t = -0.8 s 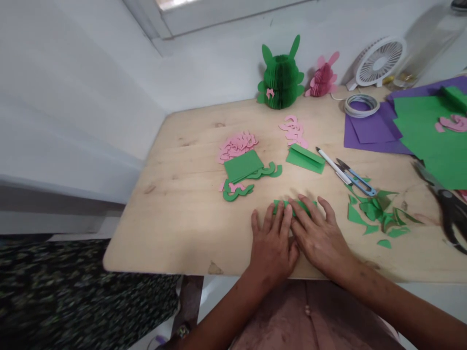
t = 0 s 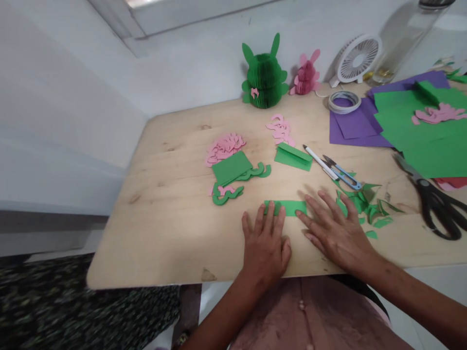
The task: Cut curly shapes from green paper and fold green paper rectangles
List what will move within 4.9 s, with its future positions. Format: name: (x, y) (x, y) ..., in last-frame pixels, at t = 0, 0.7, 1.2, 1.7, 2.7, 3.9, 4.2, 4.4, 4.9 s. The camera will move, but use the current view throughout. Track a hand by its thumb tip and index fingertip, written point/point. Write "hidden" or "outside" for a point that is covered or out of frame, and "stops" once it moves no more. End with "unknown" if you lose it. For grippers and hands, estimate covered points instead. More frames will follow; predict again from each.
right hand: (305, 231)/(297, 215) (298, 233)/(290, 217) (297, 232)/(290, 217) (313, 232)/(307, 219) (294, 235)/(288, 216) (291, 235)/(284, 218) (291, 233)/(282, 220) (288, 233)/(279, 216) (302, 237)/(297, 213)

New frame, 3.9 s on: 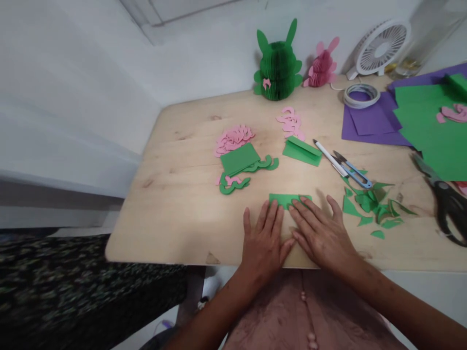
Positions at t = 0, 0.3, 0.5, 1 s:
right hand: (295, 229)/(288, 212) (295, 227)/(287, 214) (291, 227)/(283, 210) (305, 232)/(302, 208)

